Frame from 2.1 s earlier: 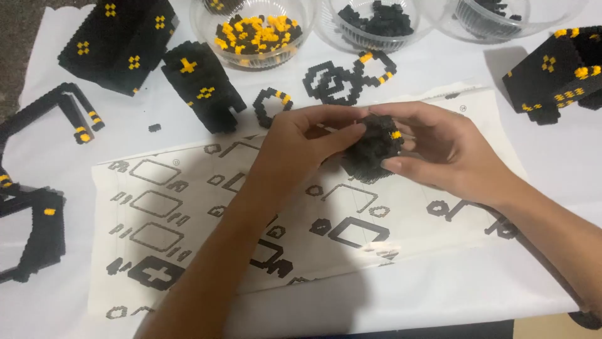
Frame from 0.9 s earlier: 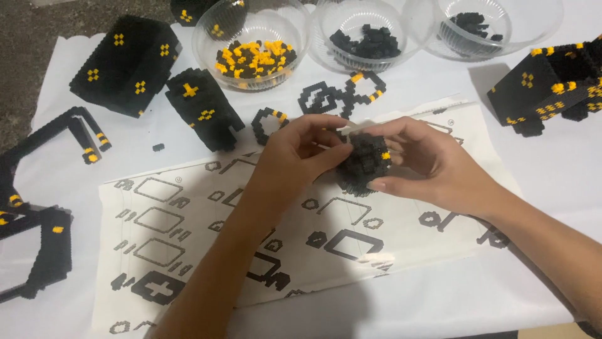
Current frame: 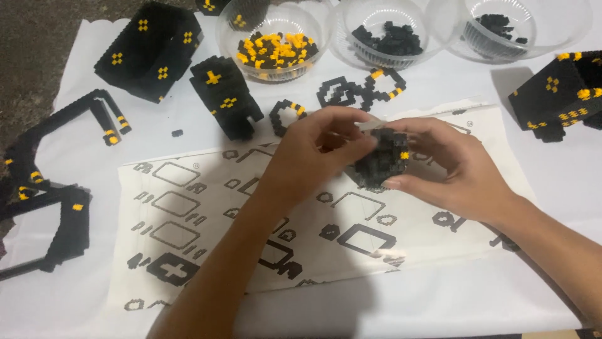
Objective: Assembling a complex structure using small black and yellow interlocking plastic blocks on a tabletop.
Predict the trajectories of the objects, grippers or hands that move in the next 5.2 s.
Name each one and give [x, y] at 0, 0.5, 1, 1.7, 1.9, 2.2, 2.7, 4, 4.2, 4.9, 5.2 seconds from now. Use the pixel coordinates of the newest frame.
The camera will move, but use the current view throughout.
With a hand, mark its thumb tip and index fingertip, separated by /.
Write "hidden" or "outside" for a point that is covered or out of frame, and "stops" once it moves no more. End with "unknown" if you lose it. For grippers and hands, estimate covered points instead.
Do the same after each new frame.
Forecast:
black hollow block assembly: [378, 167] [370, 171] [368, 169] [405, 128] [403, 129] [398, 130] [395, 133] [384, 149] [369, 160] [333, 163] [314, 155]
black block ring with one yellow brick: [388, 152] [291, 117] [208, 206] [205, 208] [205, 208] [205, 208] [205, 208] [205, 208] [205, 208] [282, 115] [303, 97]
small white plastic hammer: hidden [252, 217] [252, 217] [158, 201] [148, 203] [141, 194] stops
left hand: [371, 144]/[373, 123] [266, 114]/[274, 73] [190, 200]/[190, 173] [155, 215]/[146, 190] [147, 214]/[138, 195] [184, 253]/[183, 250] [288, 307]/[288, 290] [266, 332]/[270, 295] [210, 243]/[190, 187] [278, 140]/[292, 91] [287, 121]/[293, 75]
right hand: [390, 184]/[387, 130] [383, 203]/[372, 136] [380, 194]/[375, 139] [400, 146]/[410, 105] [401, 147]/[408, 107] [398, 150]/[406, 108] [393, 155]/[402, 108] [384, 174]/[388, 122] [381, 189]/[376, 127] [352, 195]/[343, 132] [334, 200]/[323, 136]

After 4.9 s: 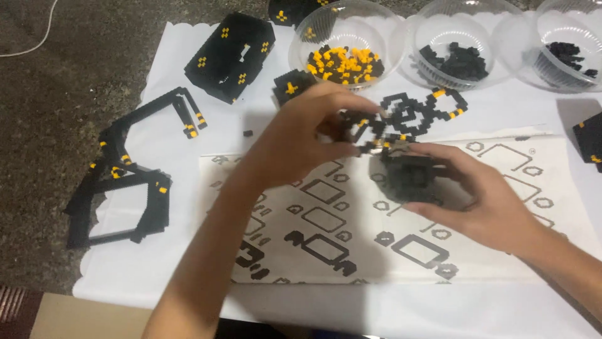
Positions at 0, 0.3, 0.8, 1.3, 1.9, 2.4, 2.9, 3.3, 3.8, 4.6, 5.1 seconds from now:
black hollow block assembly: [407, 178] [390, 169] [387, 174] [387, 175] stops
black block ring with one yellow brick: [363, 131] [383, 116] [378, 129] [383, 136] [391, 139] [398, 147] [407, 141] [404, 145] [405, 149] [354, 89] [367, 103]
left hand: [353, 152]/[376, 111] [365, 136]/[375, 96] [370, 130]/[375, 109] [376, 137]/[378, 115] [381, 141]/[384, 120] [389, 145]/[393, 121] [391, 163]/[399, 106] [389, 165]/[403, 117] [388, 169]/[403, 118] [352, 117]/[344, 69] [358, 128]/[351, 77]
right hand: [413, 207]/[410, 148] [394, 209]/[391, 150] [396, 216]/[394, 165] [393, 217]/[391, 159] [401, 212]/[398, 152] [420, 175]/[410, 165] [429, 166]/[420, 160] [427, 171]/[417, 162] [424, 176]/[418, 170] [387, 214]/[386, 161] [386, 214]/[386, 162]

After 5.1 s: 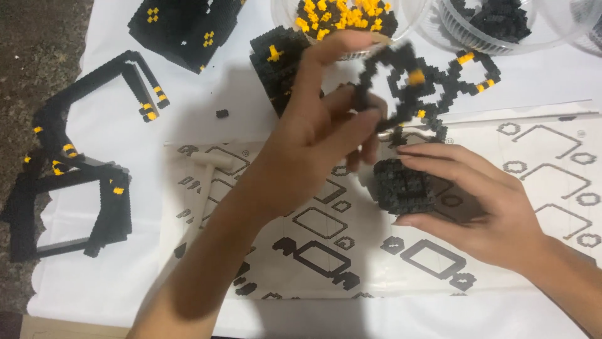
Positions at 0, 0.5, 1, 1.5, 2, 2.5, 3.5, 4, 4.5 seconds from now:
black block ring with one yellow brick: [389, 87] [417, 143] [405, 109] [399, 94] [402, 109] [396, 108] [390, 106] [382, 103] [390, 108]
left hand: [373, 123]/[366, 44] [399, 165]/[423, 105] [387, 138]/[406, 71] [386, 126]/[396, 54] [390, 139]/[404, 76] [379, 135]/[401, 70] [373, 129]/[396, 66] [359, 120]/[391, 64] [366, 126]/[385, 61]
right hand: [401, 226]/[403, 161] [410, 233]/[447, 126] [413, 232]/[431, 139] [411, 233]/[421, 138] [406, 236]/[417, 156] [410, 232]/[419, 149] [408, 232]/[410, 150] [408, 232]/[413, 151] [411, 233]/[420, 139]

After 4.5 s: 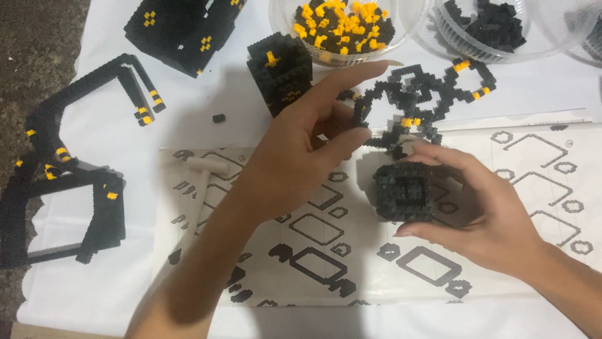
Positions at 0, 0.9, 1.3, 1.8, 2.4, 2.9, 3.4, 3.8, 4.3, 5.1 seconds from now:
black hollow block assembly: [404, 192] [405, 190] [406, 188] [403, 187] [407, 187] [442, 172] [423, 199] [415, 199] [416, 196] [422, 193]
black block ring with one yellow brick: [387, 116] [361, 145] [358, 149] [363, 159] [360, 163] [364, 169] [366, 183] stops
left hand: [363, 134]/[381, 69] [355, 162]/[360, 125] [349, 167]/[356, 135] [350, 184]/[359, 148] [343, 187]/[361, 147] [347, 190]/[360, 143] [397, 206]/[424, 168] [389, 217]/[429, 183] [385, 207]/[405, 192] [389, 198]/[418, 185]
right hand: [406, 240]/[416, 146] [407, 230]/[417, 150] [409, 231]/[414, 153] [409, 229]/[415, 152] [409, 225]/[408, 153] [466, 188]/[431, 141] [422, 232]/[421, 153] [419, 236]/[418, 157] [417, 241]/[416, 160] [426, 229]/[429, 150]

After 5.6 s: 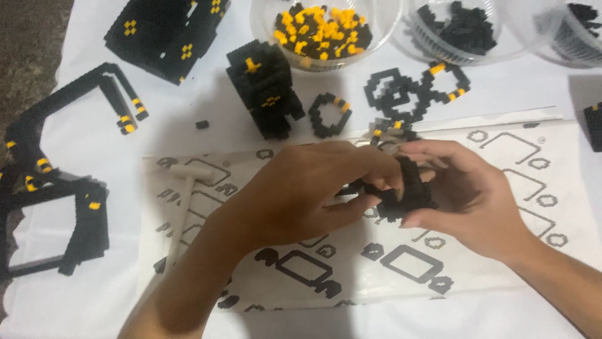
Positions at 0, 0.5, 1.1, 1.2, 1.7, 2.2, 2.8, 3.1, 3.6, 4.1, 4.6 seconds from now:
black hollow block assembly: [403, 190] [410, 180] [416, 171] [419, 168] [415, 171] [400, 182] [402, 189] [405, 190] [407, 193] stops
left hand: [373, 200]/[389, 185] [364, 199]/[399, 184] [397, 196]/[402, 138] [394, 196]/[404, 145] [424, 206]/[430, 132] [415, 206]/[424, 149] [415, 208]/[429, 141] [417, 207]/[429, 142] [419, 203]/[433, 147] stops
right hand: [405, 226]/[407, 149] [404, 222]/[415, 144] [407, 206]/[435, 132] [408, 203]/[438, 132] [415, 202]/[422, 132] [421, 204]/[401, 144] [422, 208]/[413, 149] [424, 210]/[414, 153] [420, 210]/[397, 153] [441, 203]/[402, 146] [433, 215]/[396, 149]

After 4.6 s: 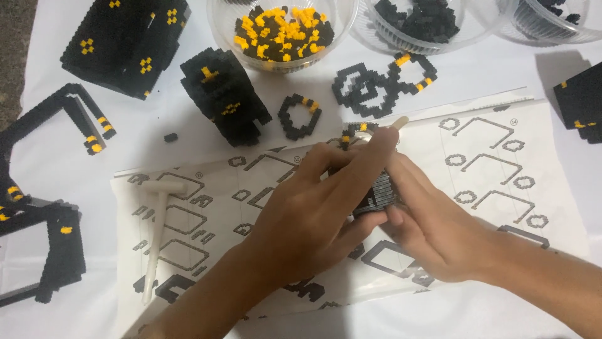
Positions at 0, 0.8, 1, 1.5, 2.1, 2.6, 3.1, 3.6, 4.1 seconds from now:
black hollow block assembly: [373, 191] [373, 194] [375, 194] [374, 194] [378, 197] [379, 195] [371, 195] [376, 195] [388, 197]
left hand: [386, 201]/[385, 143] [390, 204]/[390, 144] [386, 200]/[390, 144] [396, 214]/[391, 145] [396, 210]/[393, 148] [396, 217]/[391, 147] [392, 217]/[385, 142] [390, 212]/[390, 144] [380, 194]/[404, 154]
right hand: [394, 212]/[357, 146] [400, 216]/[362, 146] [392, 212]/[372, 148] [407, 202]/[368, 147] [408, 202]/[363, 153] [408, 204]/[363, 148] [401, 213]/[362, 147] [408, 213]/[364, 150] [398, 215]/[365, 153]

